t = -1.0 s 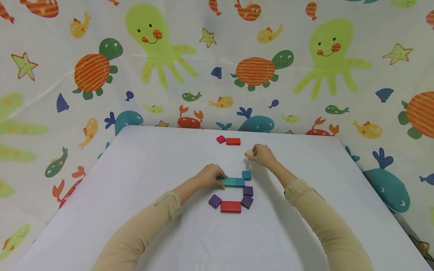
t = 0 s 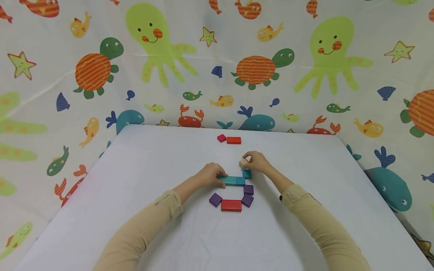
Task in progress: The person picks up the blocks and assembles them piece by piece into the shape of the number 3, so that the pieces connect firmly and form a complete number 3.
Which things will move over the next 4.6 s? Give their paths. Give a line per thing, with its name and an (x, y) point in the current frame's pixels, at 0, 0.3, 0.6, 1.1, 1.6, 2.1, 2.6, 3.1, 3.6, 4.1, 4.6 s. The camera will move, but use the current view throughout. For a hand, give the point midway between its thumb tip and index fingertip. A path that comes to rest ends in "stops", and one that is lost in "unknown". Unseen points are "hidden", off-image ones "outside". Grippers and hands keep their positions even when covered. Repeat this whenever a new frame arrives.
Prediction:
left hand: (223, 182) (223, 182) (223, 182) (223, 182) (223, 182) (223, 183) (223, 184) (226, 181) (223, 159) (217, 139) (219, 137)
right hand: (239, 162) (239, 164) (240, 163) (240, 165) (240, 165) (240, 164) (240, 158) (242, 151) (240, 145) (236, 142) (235, 140)

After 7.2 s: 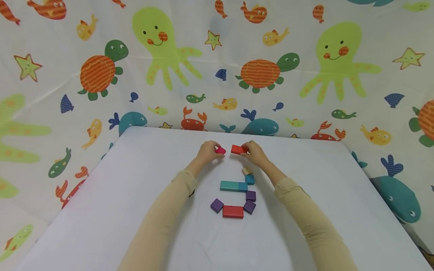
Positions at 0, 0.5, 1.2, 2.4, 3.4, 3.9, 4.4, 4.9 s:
pink square block: (220, 151) (219, 156) (215, 164) (217, 167) (220, 166) stops
red rectangular block: (239, 150) (236, 155) (233, 162) (233, 165) stops
left hand: (218, 152) (217, 157) (213, 166) (214, 170) (218, 168) stops
right hand: (238, 151) (235, 156) (232, 164) stops

